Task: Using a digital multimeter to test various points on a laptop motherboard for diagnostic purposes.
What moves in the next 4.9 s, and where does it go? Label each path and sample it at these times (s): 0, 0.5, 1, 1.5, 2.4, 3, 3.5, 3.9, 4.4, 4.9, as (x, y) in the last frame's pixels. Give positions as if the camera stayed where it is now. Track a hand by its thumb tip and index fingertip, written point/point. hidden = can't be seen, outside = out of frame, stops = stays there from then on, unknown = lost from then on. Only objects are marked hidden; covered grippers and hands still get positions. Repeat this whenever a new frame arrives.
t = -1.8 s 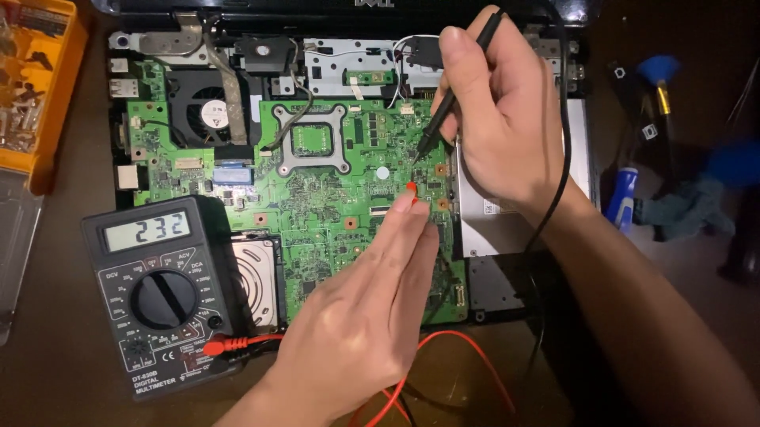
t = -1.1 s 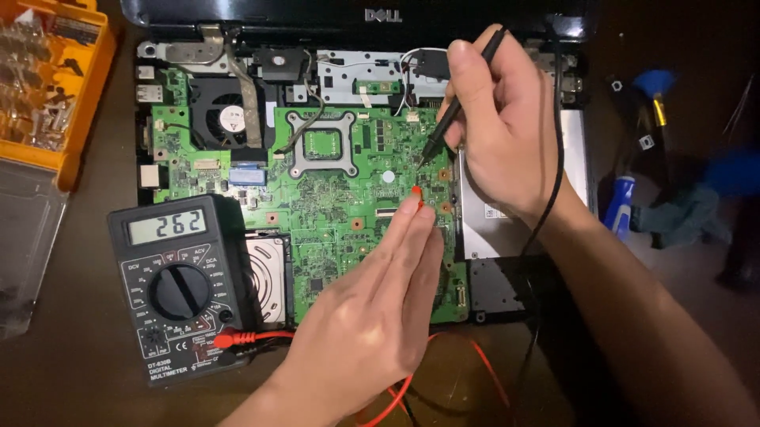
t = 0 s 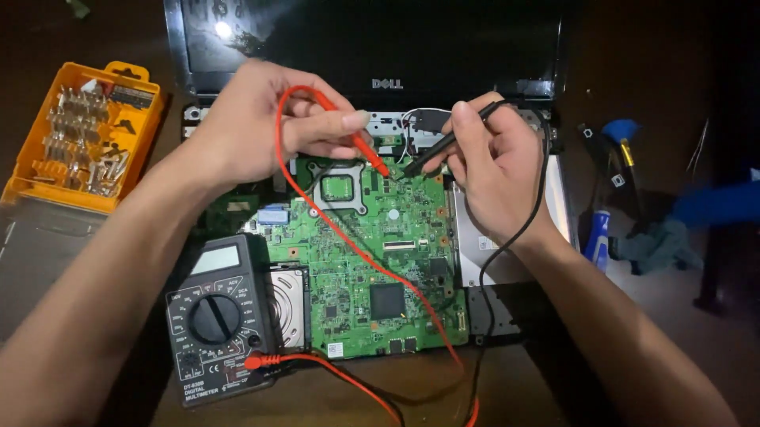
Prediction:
red multimeter probe: (354, 136) (352, 139) (348, 141) (347, 140) (347, 140) (346, 142) (279, 145) (298, 142) (323, 169) (325, 168)
black digital multimeter: (215, 319) (215, 319) (215, 319) (215, 319) (215, 319) (215, 319) (213, 317) (239, 341) stops
left hand: (362, 126)/(360, 126) (354, 136)/(360, 131) (349, 135)/(354, 133) (349, 132)/(352, 135) (347, 135)/(351, 135) (348, 132)/(351, 134) (276, 136)/(278, 137) (293, 132)/(300, 131) (320, 163)/(327, 163) (321, 163)/(333, 164)
right hand: (458, 110)/(448, 136) (460, 110)/(448, 139) (466, 110)/(451, 137) (457, 116)/(443, 140) (456, 118)/(443, 140) (456, 118)/(443, 141) (455, 122)/(440, 143) (450, 121)/(438, 149) (453, 119)/(439, 147) (447, 122)/(441, 146)

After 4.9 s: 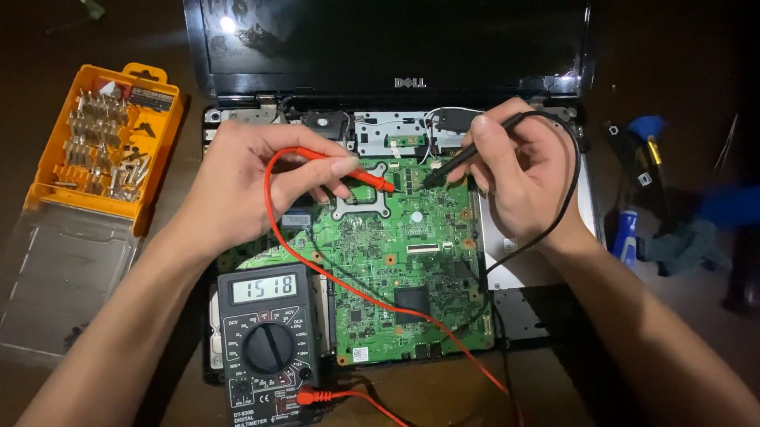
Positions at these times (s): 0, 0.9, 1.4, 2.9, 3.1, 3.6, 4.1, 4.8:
black multimeter probe: (471, 149) (446, 167) (475, 155) stops
right hand: (478, 124)/(468, 148) (456, 147)/(440, 160) (490, 132)/(466, 149) (462, 149)/(451, 162) (462, 151)/(450, 163) (463, 148)/(451, 161) stops

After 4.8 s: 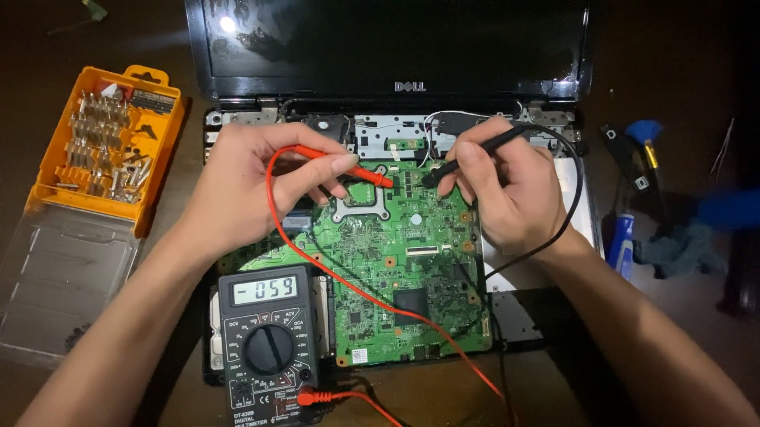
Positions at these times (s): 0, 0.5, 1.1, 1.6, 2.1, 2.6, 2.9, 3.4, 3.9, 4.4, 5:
right hand: (462, 151)/(451, 160) (461, 150)/(450, 159) (476, 134)/(463, 149) (463, 144)/(450, 153) stops

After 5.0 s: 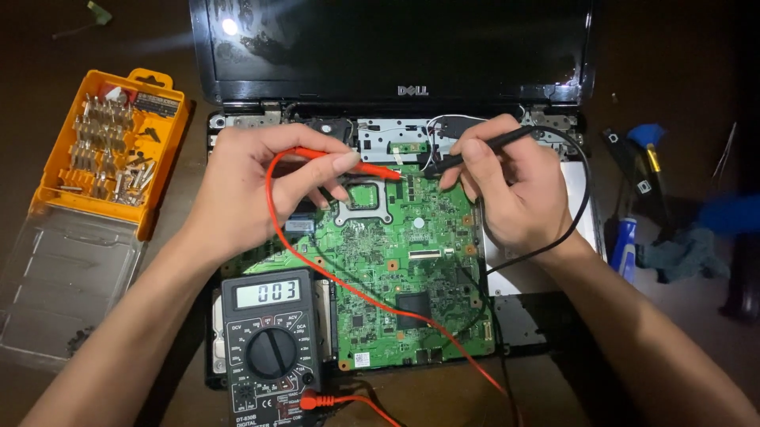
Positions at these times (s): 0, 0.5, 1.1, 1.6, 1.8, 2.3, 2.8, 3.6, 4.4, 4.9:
red multimeter probe: (353, 166) (356, 174) (356, 174) (356, 173) (356, 173) (356, 172) (357, 173) (372, 175) (395, 168) (395, 168)
black multimeter probe: (475, 151) (481, 149) (481, 149) (481, 148) (481, 149) (481, 148) (477, 158) (530, 135) (510, 141) (507, 143)
left hand: (351, 166)/(354, 166) (358, 180)/(366, 170) (358, 179)/(366, 171) (359, 177)/(366, 170) (359, 178)/(367, 169) (360, 178)/(367, 171) (360, 178)/(367, 171) (377, 182)/(381, 172) (397, 171)/(404, 165) (397, 167)/(403, 164)
right hand: (469, 146)/(455, 154) (475, 139)/(462, 152) (474, 140)/(462, 151) (473, 139)/(462, 152) (474, 139)/(462, 152) (476, 139)/(462, 152) (465, 151)/(460, 160) (529, 110)/(512, 142) (511, 117)/(493, 147) (509, 116)/(492, 146)

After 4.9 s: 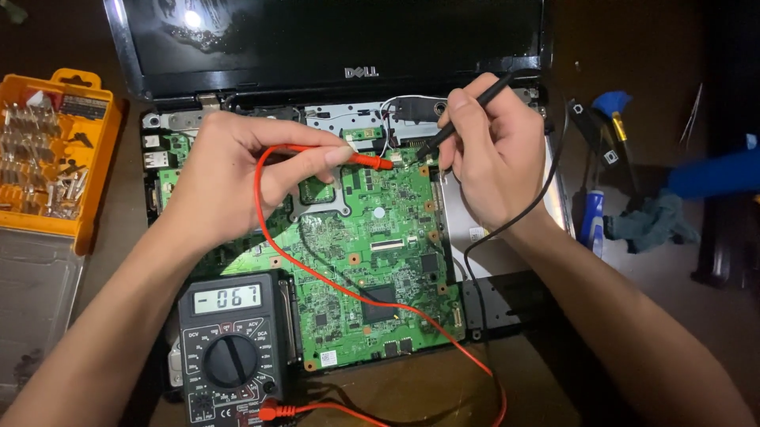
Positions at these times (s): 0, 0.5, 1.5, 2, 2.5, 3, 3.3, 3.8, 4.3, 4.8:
black multimeter probe: (458, 121) (459, 119) (452, 120) (452, 122) (471, 116) (463, 117) (461, 116) (463, 115) (463, 115) (479, 106)
right hand: (457, 92)/(444, 126) (457, 92)/(446, 125) (442, 101)/(432, 129) (448, 100)/(437, 131) (473, 86)/(456, 126) (461, 89)/(445, 125) (460, 89)/(443, 120) (459, 88)/(443, 124) (461, 87)/(445, 122) (483, 79)/(465, 109)

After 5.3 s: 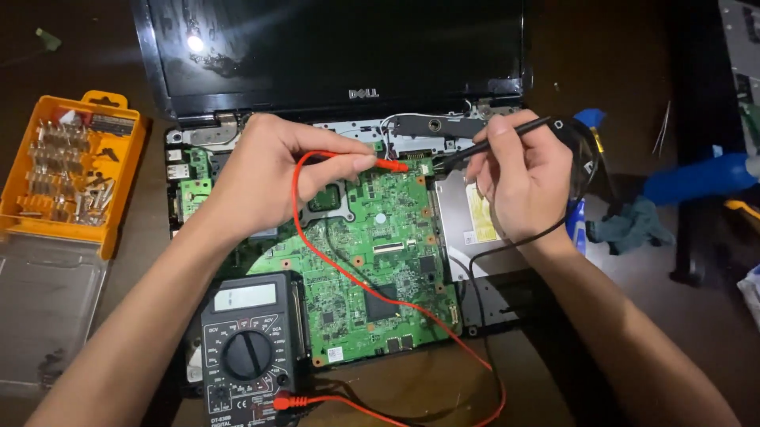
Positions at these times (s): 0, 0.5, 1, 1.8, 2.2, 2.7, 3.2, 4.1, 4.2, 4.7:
right hand: (495, 119)/(478, 145) (485, 126)/(473, 149) (481, 132)/(470, 152) (477, 134)/(466, 153) stops

